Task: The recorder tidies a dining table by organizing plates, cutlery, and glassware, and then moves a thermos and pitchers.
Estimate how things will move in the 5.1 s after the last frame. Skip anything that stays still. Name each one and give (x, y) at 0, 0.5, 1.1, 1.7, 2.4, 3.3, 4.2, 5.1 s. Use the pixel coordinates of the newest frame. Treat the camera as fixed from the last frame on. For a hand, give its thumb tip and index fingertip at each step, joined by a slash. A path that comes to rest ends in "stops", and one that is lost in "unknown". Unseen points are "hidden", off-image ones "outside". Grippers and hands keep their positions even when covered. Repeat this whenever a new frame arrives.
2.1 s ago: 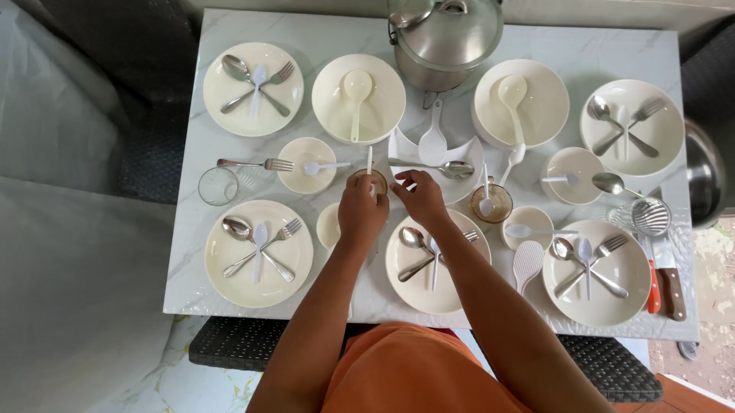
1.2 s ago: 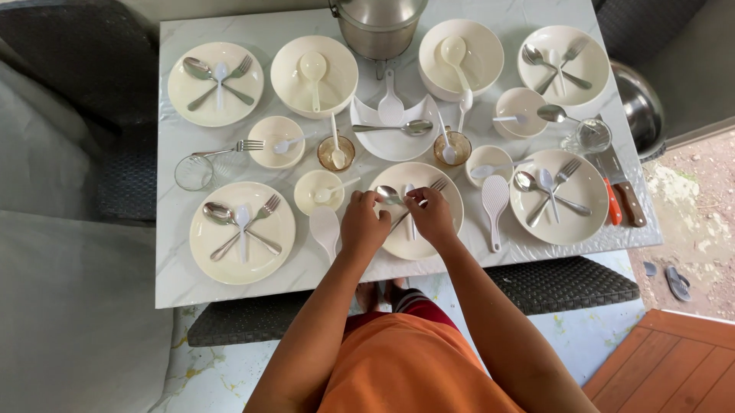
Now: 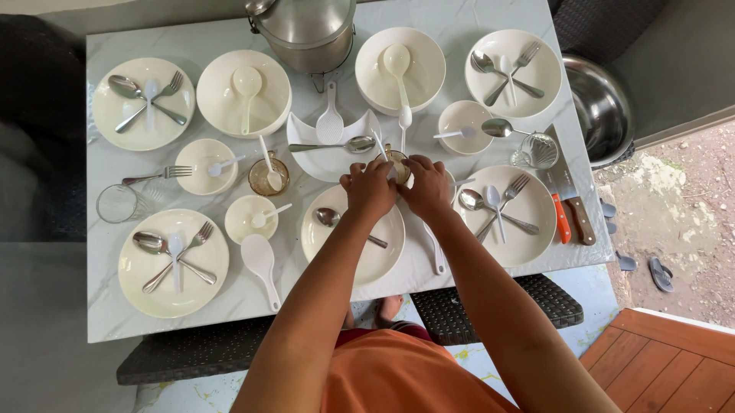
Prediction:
left hand: (390, 185)/(391, 165) (396, 183)/(392, 163) (360, 243)/(357, 227) (331, 300)/(330, 286) (348, 385)/(341, 370) outside outside outside
right hand: (399, 187)/(404, 163) (403, 187)/(403, 166) (376, 236)/(384, 226) (357, 298)/(366, 288) (367, 390)/(374, 376) outside outside outside

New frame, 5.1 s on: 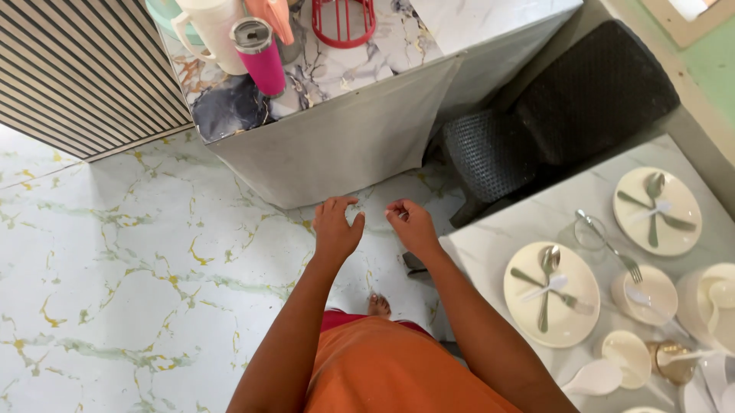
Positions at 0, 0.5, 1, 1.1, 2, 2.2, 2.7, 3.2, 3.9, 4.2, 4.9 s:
clear ribbed drinking glass: hidden outside outside outside (311, 0) (308, 9) (306, 10) outside outside (337, 14) (348, 66)
left hand: (361, 217)/(355, 203) (345, 134)/(335, 116) (322, 54)/(312, 37) (321, 42)/(308, 23) outside outside outside outside outside outside (341, 24)/(326, 9)
right hand: (387, 213)/(388, 211) (364, 132)/(368, 130) (333, 63)/(338, 58) (330, 50)/(335, 45) outside outside outside outside outside outside (346, 33)/(333, 29)

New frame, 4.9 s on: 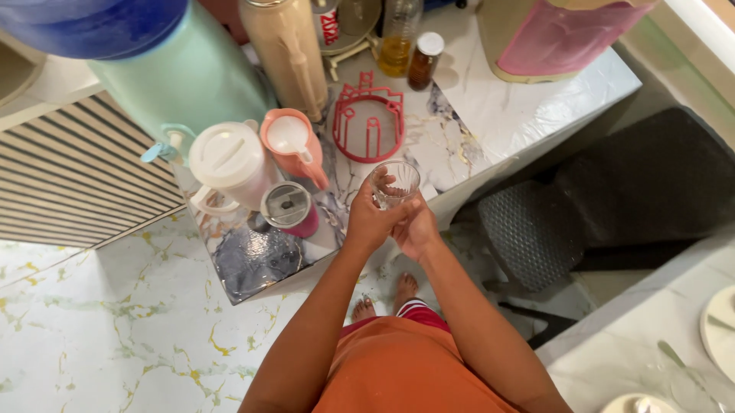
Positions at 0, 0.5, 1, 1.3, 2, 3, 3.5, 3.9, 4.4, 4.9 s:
clear ribbed drinking glass: (394, 186) (465, 241) (554, 331) (597, 395) outside outside outside outside outside outside
left hand: (415, 205)/(387, 171) (475, 271)/(456, 220) (554, 364)/(547, 306) outside/(587, 364) outside outside outside outside outside outside
right hand: (410, 192)/(392, 182) (493, 239)/(456, 238) (577, 327)/(530, 317) (624, 395)/(568, 374) outside outside outside outside outside outside

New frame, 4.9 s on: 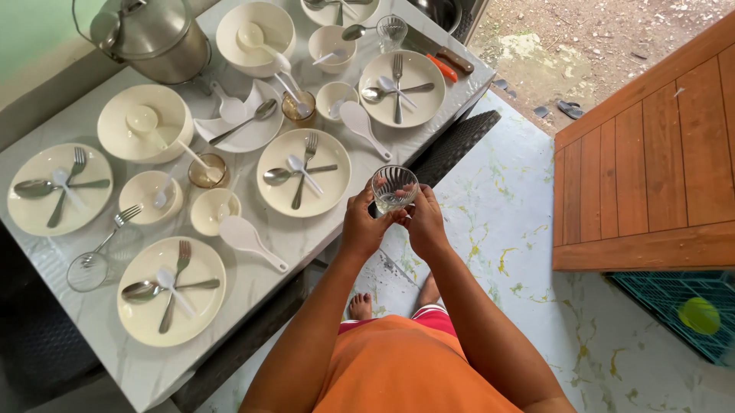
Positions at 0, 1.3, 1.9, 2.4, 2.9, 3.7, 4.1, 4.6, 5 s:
clear ribbed drinking glass: (393, 189) (437, 48) outside outside outside outside outside outside outside
cream plate with crossed cutlery: (340, 5) (340, 5) (340, 5) (340, 5) (340, 5) (340, 5) outside outside outside
left hand: (405, 213)/(380, 179) (457, 55)/(431, 41) outside outside outside outside outside outside outside
right hand: (415, 189)/(408, 189) (453, 46)/(444, 52) outside outside outside outside outside outside outside

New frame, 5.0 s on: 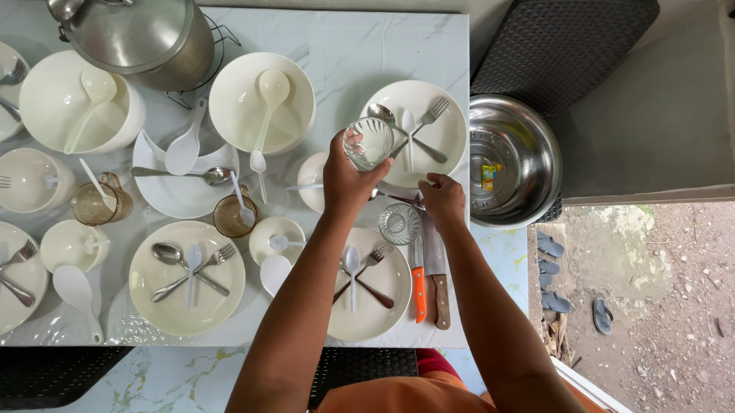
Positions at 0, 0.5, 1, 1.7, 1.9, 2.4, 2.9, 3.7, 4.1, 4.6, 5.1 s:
clear ribbed drinking glass: (367, 143) (365, 145) (359, 140) (358, 139) (358, 139) (337, 129) stops
left hand: (390, 162)/(352, 131) (387, 162)/(349, 132) (377, 158)/(337, 128) (364, 169)/(325, 135) (366, 172)/(324, 135) (366, 174)/(312, 136) (363, 201)/(313, 164) (351, 293)/(306, 257) (358, 348)/(318, 310) outside/(319, 392) outside
right hand: (421, 183)/(430, 177) (420, 184)/(435, 173) (382, 162)/(381, 132) (375, 156)/(370, 125) (375, 154)/(372, 123) (374, 156)/(381, 122) (377, 170)/(381, 153) (375, 270)/(378, 258) (382, 342)/(386, 330) outside/(377, 407) outside

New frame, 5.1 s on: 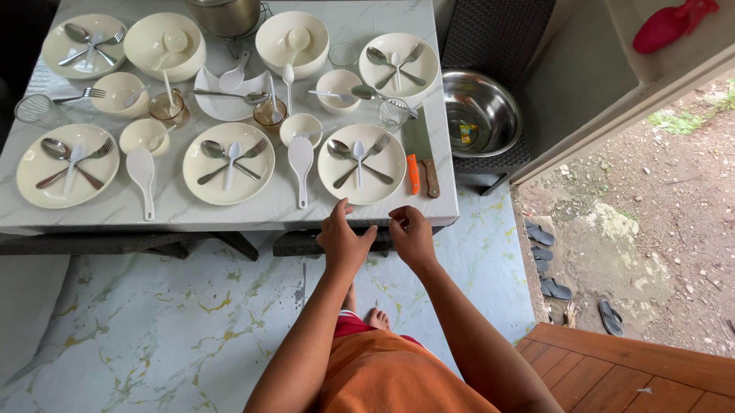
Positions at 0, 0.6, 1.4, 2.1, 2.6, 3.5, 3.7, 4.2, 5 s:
left hand: (374, 229)/(345, 200) (337, 250)/(315, 220) (257, 247)/(232, 222) (181, 275)/(142, 269) (92, 340)/(46, 346) outside outside outside outside
right hand: (394, 221)/(393, 216) (375, 244)/(376, 238) (299, 232)/(301, 228) (214, 239)/(215, 235) (123, 292)/(126, 287) outside outside outside outside

